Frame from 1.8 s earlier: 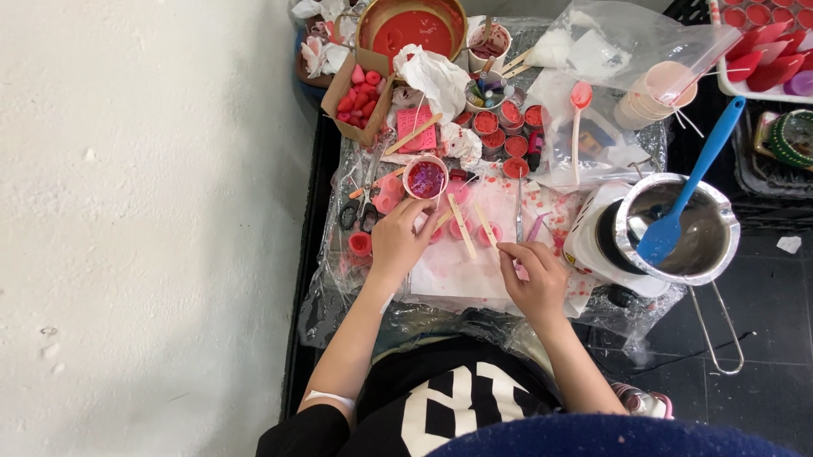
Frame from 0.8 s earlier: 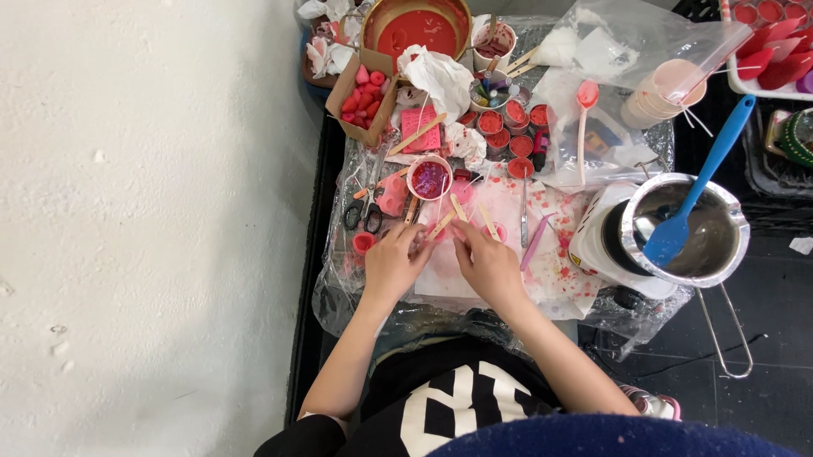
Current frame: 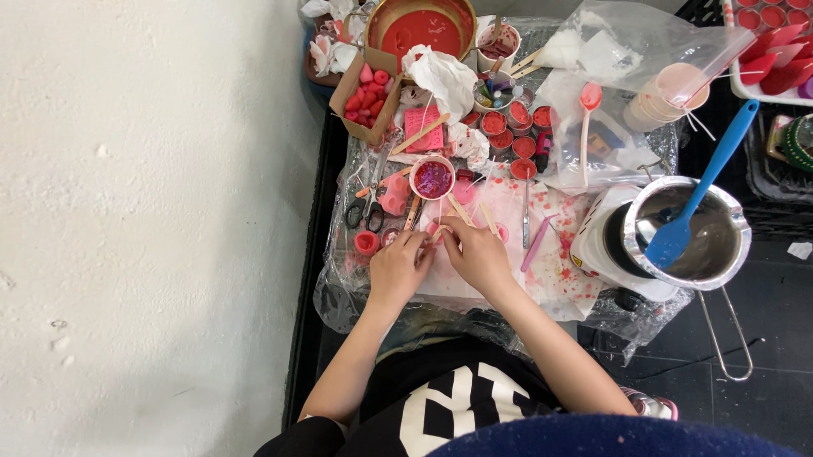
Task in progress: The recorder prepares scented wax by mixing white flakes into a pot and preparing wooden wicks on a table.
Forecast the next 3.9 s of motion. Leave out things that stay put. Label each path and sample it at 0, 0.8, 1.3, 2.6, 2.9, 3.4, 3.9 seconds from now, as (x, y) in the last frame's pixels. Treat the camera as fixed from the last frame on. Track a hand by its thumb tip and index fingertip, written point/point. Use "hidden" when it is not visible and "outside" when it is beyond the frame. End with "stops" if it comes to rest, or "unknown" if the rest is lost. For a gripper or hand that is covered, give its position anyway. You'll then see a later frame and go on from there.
left hand: (432, 251)/(428, 239) (434, 251)/(426, 240) (436, 249)/(430, 240) (476, 228)/(467, 225) (475, 230)/(466, 228) (478, 244)/(468, 230) (470, 250)/(460, 237)
right hand: (444, 233)/(438, 222) (452, 233)/(451, 216) (501, 237)/(495, 223) (476, 257)/(486, 243) stops

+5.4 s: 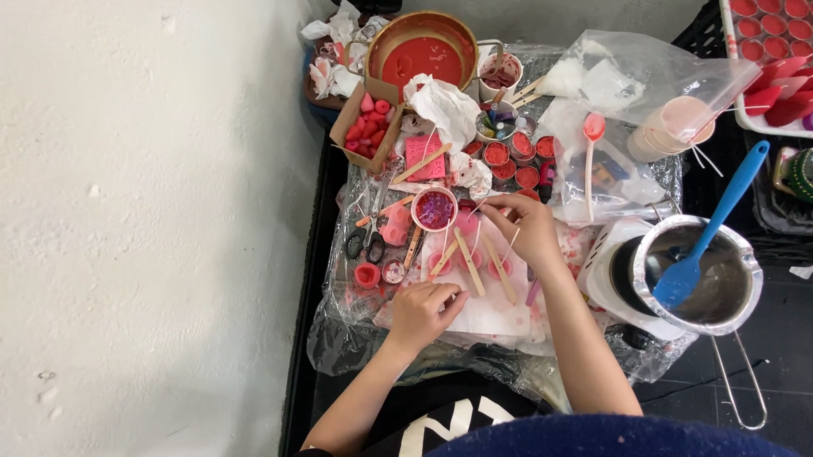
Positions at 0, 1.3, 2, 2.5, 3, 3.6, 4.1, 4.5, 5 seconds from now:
small pink mold with wick: (469, 222) (467, 221) (491, 227) (502, 244) (503, 245) (511, 252) stops
left hand: (466, 295)/(456, 296) (465, 293)/(454, 295) (466, 294)/(456, 297) (469, 296)/(460, 299) (473, 299)/(462, 301) (475, 301)/(465, 304) (494, 303)/(491, 296) (602, 325)/(585, 320) (692, 393)/(708, 398)
right hand: (485, 210)/(485, 202) (481, 225)/(476, 219) (498, 230)/(498, 226) (512, 257)/(511, 249) (512, 251)/(519, 246) (525, 253)/(529, 249) (542, 265)/(538, 245) (740, 260)/(779, 234) (736, 189)/(726, 188)

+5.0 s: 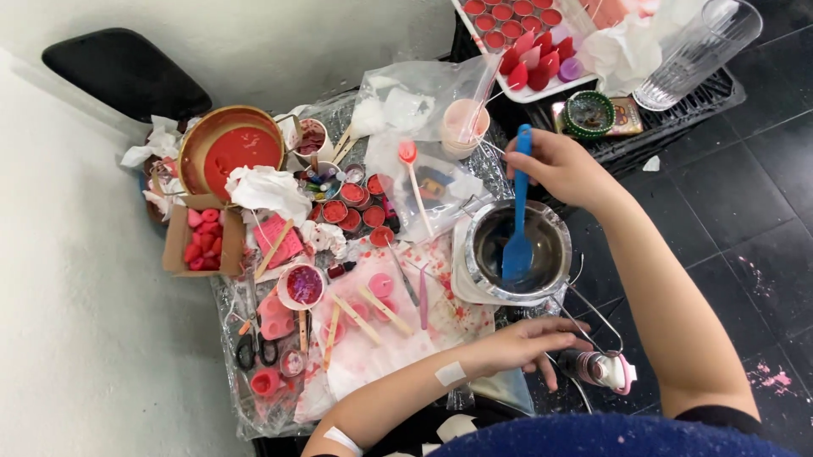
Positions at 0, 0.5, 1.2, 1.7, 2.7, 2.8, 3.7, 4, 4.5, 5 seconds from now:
blue silicone spatula: (521, 209) (602, 234) (584, 246) (571, 251) (501, 239) stops
steel melting pot with wire handle: (518, 251) (527, 249) (529, 248) (517, 245) (470, 236) stops
clear zip bag of white flakes: (424, 103) (424, 103) (424, 103) (424, 103) (424, 103) (424, 103) (421, 121) (391, 96) (341, 100) (342, 137)
left hand: (566, 338)/(586, 330) (580, 350)/(604, 349) (472, 328)/(477, 345) (419, 299)/(430, 280) (386, 298)/(389, 261) (389, 205)/(391, 183) (375, 127)/(365, 130) (341, 100)/(360, 113) (258, 132)/(289, 119) (249, 170)/(264, 150)
right hand: (510, 158)/(507, 158) (648, 232)/(646, 226) (638, 232)/(653, 236) (624, 247)/(653, 234) (556, 165)/(559, 152) (513, 126)/(522, 114) (433, 101)/(429, 110) (389, 48)/(384, 48) (435, 100)/(433, 98) (428, 103)/(408, 103)

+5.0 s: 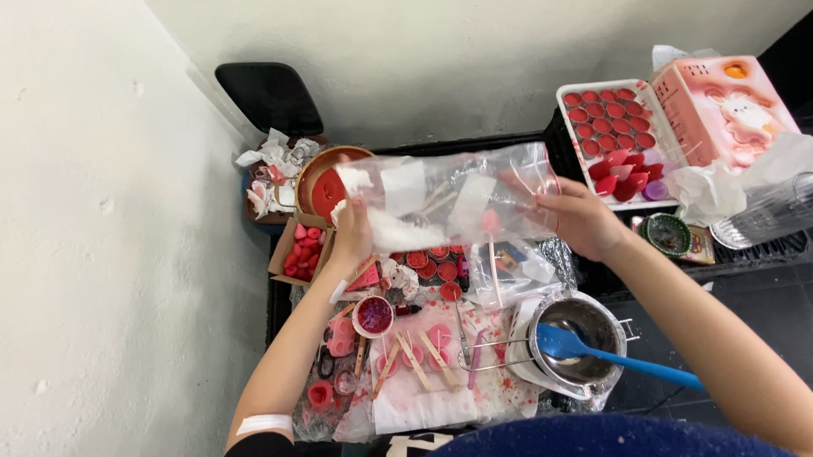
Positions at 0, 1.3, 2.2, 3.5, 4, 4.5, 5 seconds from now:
clear zip bag of white flakes: (447, 199) (477, 197) (488, 195) (468, 190) (443, 183) (448, 192) (452, 192)
left hand: (353, 204)/(363, 184) (392, 229)/(394, 225) (391, 224)/(398, 210) (407, 219)/(392, 194) (357, 210)/(373, 208) (358, 217)/(371, 213) (363, 216)/(376, 211)
right hand: (544, 197)/(523, 190) (553, 176)/(508, 161) (552, 162)/(552, 179) (514, 169)/(513, 160) (555, 177)/(553, 171) (498, 266)/(493, 268) (490, 272)/(477, 261)

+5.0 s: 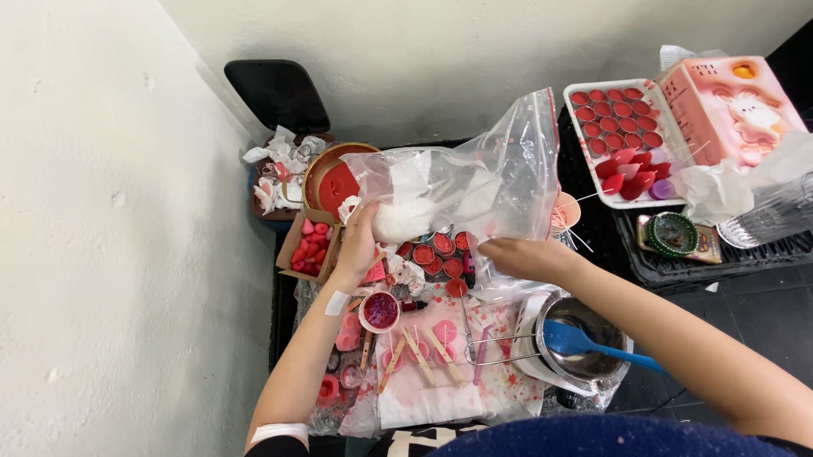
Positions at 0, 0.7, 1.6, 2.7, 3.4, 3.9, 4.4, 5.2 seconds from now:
clear zip bag of white flakes: (461, 184) (492, 201) (607, 251) (590, 295) (555, 263) (546, 259) (569, 265) (597, 274)
long pink plastic spoon: (495, 251) (693, 241) (626, 280) (686, 391) (700, 402) (696, 394) (671, 364) (629, 324)
left hand: (372, 208)/(385, 203) (396, 203)/(412, 197) (522, 214)/(529, 207) (536, 239)/(537, 250) (503, 217)/(505, 226) (492, 211)/(496, 219) (509, 217)/(513, 230) (534, 229)/(552, 233)
right hand: (498, 265)/(486, 254) (734, 243)/(726, 231) (646, 289)/(628, 283) (724, 417)/(705, 401) (734, 426)/(717, 411) (699, 424)/(697, 412) (692, 395)/(688, 379) (633, 351)/(645, 352)

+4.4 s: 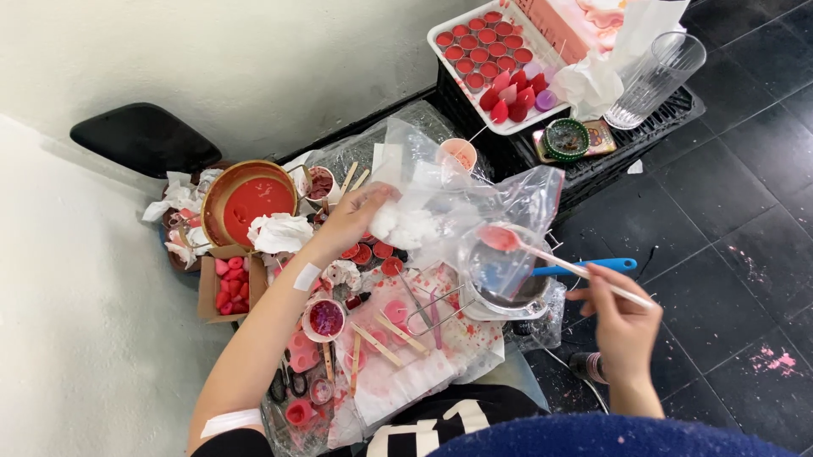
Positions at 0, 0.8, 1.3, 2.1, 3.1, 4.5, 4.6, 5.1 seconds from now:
clear zip bag of white flakes: (457, 212) (482, 209) (488, 213) (458, 215) (430, 204) (418, 171) (414, 157) (395, 127)
long pink plastic spoon: (560, 263) (510, 245) (521, 259) (570, 273) (581, 285) (472, 168) (466, 149) (407, 122)
left hand: (384, 193)/(398, 201) (410, 194)/(432, 190) (424, 197)/(443, 193) (392, 189)/(413, 193) (364, 184)/(384, 186) (349, 154)/(366, 169) (338, 142)/(330, 146) (335, 164)/(326, 151)
right hand: (595, 280)/(589, 267) (535, 263)/(545, 260) (550, 267)/(556, 272) (607, 280)/(616, 285) (610, 307)/(621, 309) (461, 173)/(459, 162) (453, 154)/(451, 139) (401, 126)/(405, 115)

